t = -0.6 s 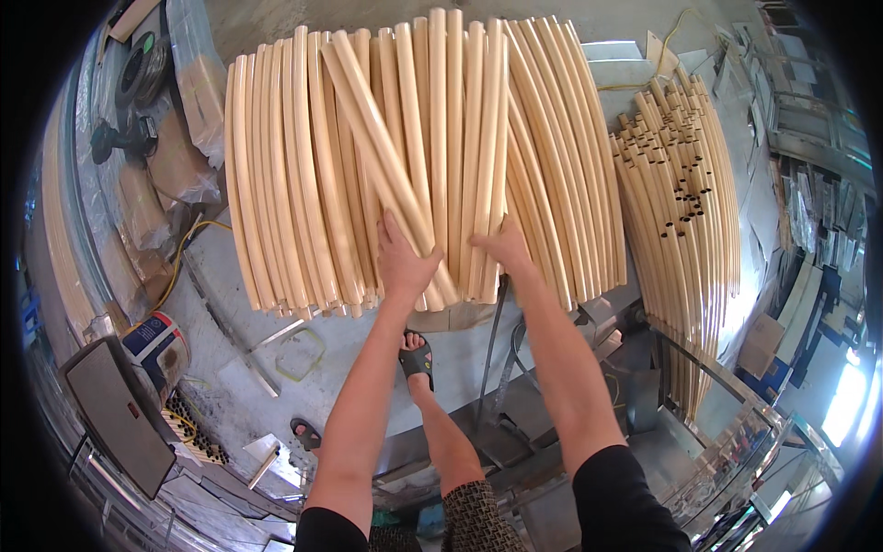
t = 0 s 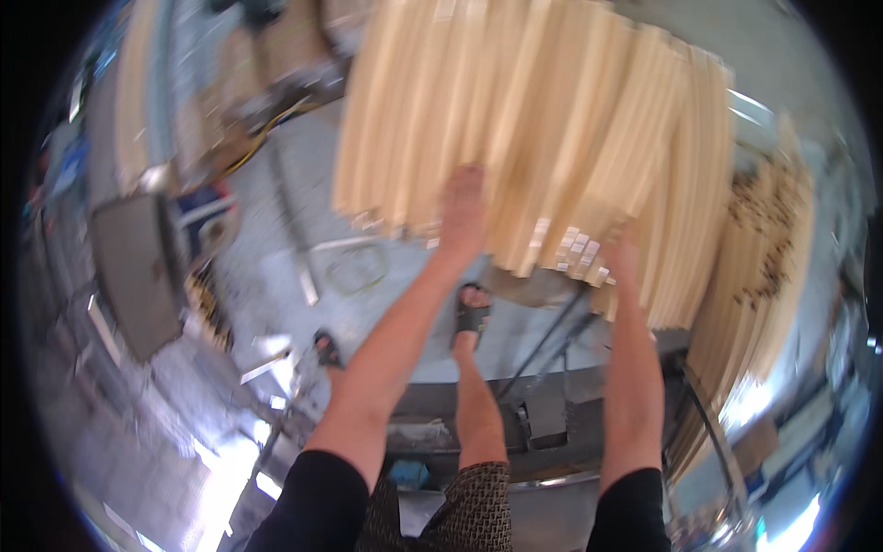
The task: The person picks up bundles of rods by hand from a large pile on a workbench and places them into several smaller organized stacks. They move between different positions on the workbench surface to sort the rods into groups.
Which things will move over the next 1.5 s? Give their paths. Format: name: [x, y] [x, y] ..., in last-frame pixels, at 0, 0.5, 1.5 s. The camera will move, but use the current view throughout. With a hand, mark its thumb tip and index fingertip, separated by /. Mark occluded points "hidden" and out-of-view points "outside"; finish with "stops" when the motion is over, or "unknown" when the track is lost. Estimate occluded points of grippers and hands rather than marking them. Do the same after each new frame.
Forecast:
left hand: [475, 210]/[475, 172] [371, 387]/[369, 378] [287, 363]/[293, 361]
right hand: [598, 241]/[625, 218] [516, 343]/[525, 327] [304, 376]/[310, 366]

